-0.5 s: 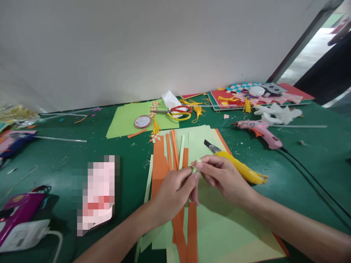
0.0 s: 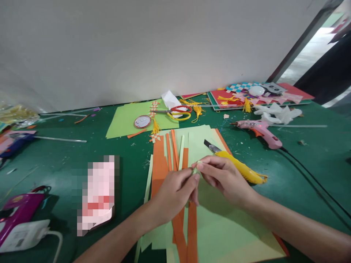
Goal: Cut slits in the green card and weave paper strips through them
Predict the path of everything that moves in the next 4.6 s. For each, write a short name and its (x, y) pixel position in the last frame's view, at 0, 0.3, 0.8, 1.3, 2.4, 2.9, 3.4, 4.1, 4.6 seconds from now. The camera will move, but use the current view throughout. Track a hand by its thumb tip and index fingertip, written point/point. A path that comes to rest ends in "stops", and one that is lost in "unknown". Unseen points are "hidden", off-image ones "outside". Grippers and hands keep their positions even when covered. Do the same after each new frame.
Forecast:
long light green paper strip: (194, 171) (194, 172) (194, 172) (174, 228) (178, 226) (182, 216) (198, 171) stops
right hand: (197, 164)/(198, 173) (196, 166)/(197, 176) (195, 166)/(196, 176) (196, 165)/(198, 175) (196, 165)/(207, 176) (193, 169)/(203, 178) (200, 160)/(211, 169) (199, 162)/(211, 173) (197, 163)/(213, 175)

